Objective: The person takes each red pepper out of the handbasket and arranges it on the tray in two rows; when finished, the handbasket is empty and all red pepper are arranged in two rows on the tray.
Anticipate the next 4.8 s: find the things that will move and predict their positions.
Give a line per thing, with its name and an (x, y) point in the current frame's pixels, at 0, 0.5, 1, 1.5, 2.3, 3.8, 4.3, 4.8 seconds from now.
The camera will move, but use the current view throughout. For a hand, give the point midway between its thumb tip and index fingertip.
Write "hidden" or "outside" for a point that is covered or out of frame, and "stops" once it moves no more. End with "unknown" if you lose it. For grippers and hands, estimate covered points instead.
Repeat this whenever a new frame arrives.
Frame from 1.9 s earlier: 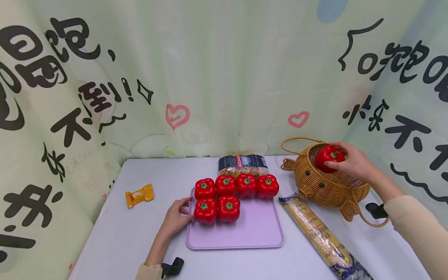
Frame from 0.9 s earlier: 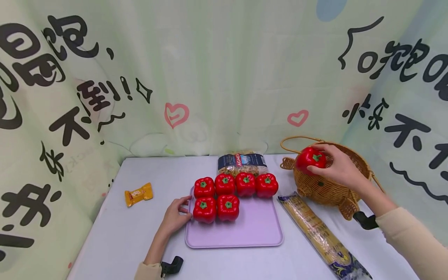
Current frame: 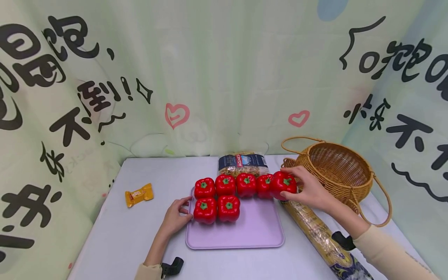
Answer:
red bell pepper: (283, 185) (270, 199) (262, 205) (256, 208) (254, 206) stops
right hand: (286, 182) (272, 194) (264, 201) (258, 204) (255, 203) (260, 198) (266, 190) (276, 180)

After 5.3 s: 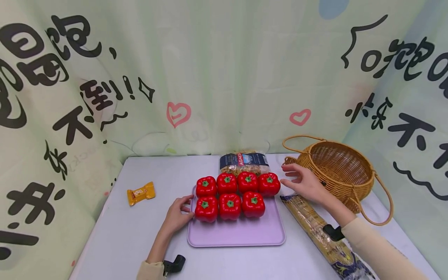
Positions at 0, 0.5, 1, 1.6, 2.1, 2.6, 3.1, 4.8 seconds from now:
right hand: (285, 174) (292, 169) (298, 164) (305, 158) (313, 152) (318, 149) (320, 153) (322, 151)

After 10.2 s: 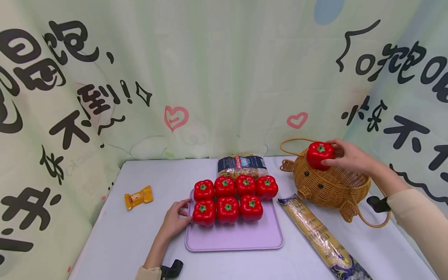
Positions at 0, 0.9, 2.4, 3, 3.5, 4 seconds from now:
red bell pepper: (320, 156) (310, 164) (286, 196) (281, 203) (276, 206) (274, 206)
right hand: (326, 152) (317, 163) (294, 193) (290, 200) (285, 203) (283, 203)

